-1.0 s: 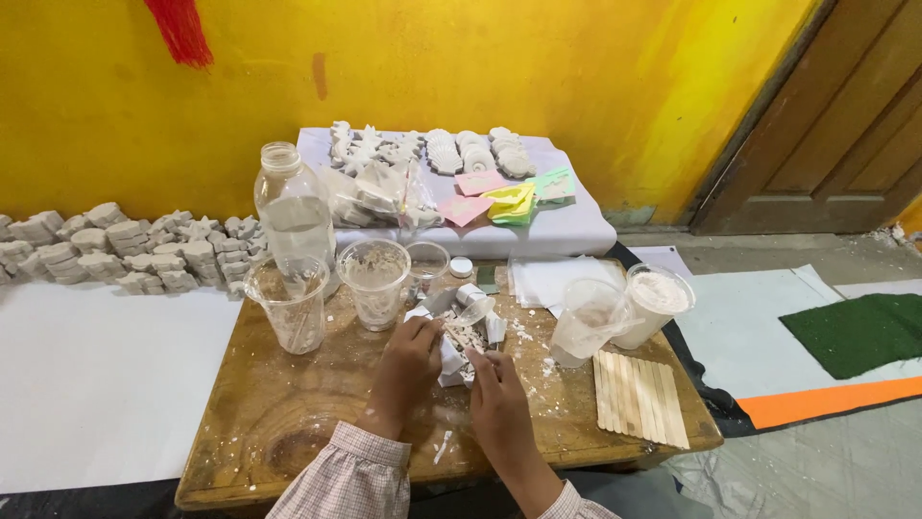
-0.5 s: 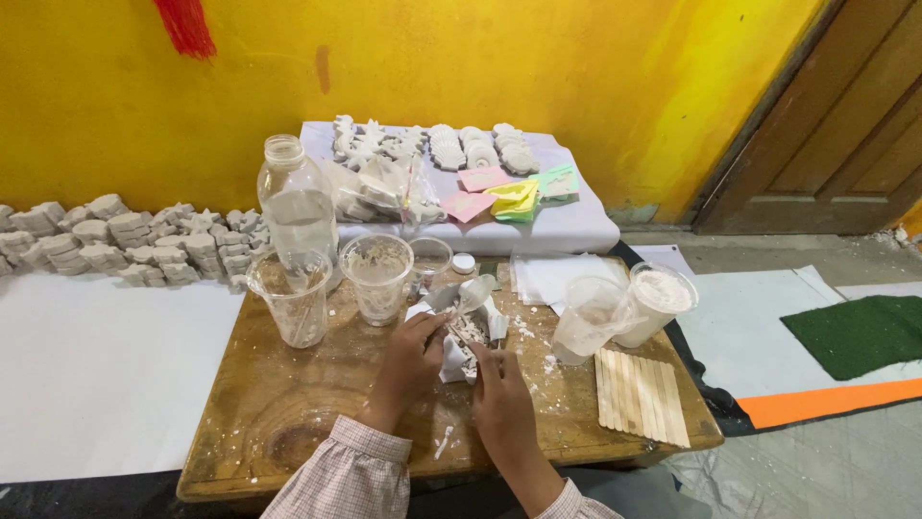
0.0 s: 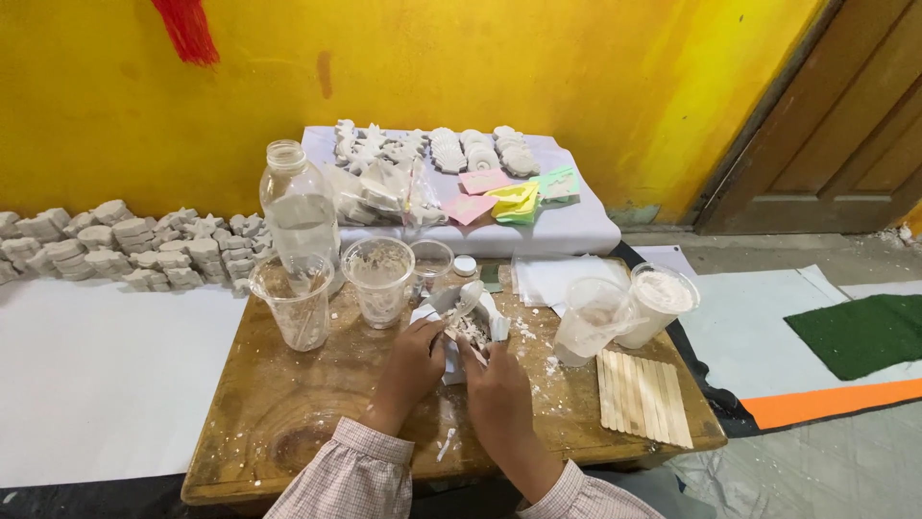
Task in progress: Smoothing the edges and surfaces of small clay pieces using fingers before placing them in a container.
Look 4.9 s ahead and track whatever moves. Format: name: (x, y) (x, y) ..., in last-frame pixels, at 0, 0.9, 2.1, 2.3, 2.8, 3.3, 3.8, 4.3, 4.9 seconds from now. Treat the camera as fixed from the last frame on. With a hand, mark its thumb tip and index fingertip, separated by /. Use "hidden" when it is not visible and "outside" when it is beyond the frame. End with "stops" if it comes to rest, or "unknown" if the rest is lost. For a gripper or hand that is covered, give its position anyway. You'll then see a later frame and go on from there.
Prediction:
left hand: (441, 339)/(450, 324) (441, 340)/(444, 325) (435, 342)/(444, 347) (437, 338)/(445, 323) (439, 341)/(443, 326) (440, 341)/(447, 328) (446, 344)/(449, 332) (448, 342)/(450, 330) (439, 345)/(442, 323)

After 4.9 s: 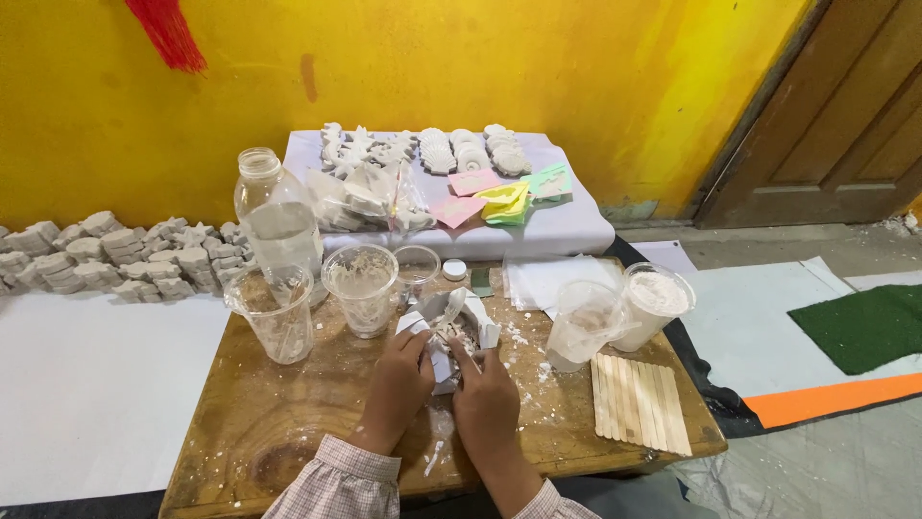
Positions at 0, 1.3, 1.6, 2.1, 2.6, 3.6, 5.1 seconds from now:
clear plastic spoon: (452, 308) (461, 329) (464, 323) (411, 314) (320, 317) (353, 305) (540, 369)
wooden craft stick: hidden (494, 320) (499, 315) (479, 355) (420, 251) hidden (502, 312)
folded paper container of scraps: (449, 336) (449, 336) (449, 336) (449, 336) (449, 336) (474, 316) (488, 313)
plaster-crusted plastic cup: (362, 288) (362, 288) (362, 288) (362, 288) (362, 288) (362, 288) (400, 348)
left hand: (427, 353)/(430, 330) (428, 359)/(433, 373) (426, 359)/(437, 350) (391, 353)/(397, 345) (361, 345)/(340, 338) (368, 336)/(371, 327) (425, 398)/(385, 388)
right hand: (471, 375)/(456, 339) (503, 350)/(502, 326) (508, 345)/(508, 319) (495, 387)/(484, 366) (448, 265)/(440, 252) (497, 286)/(499, 263) (524, 396)/(516, 401)

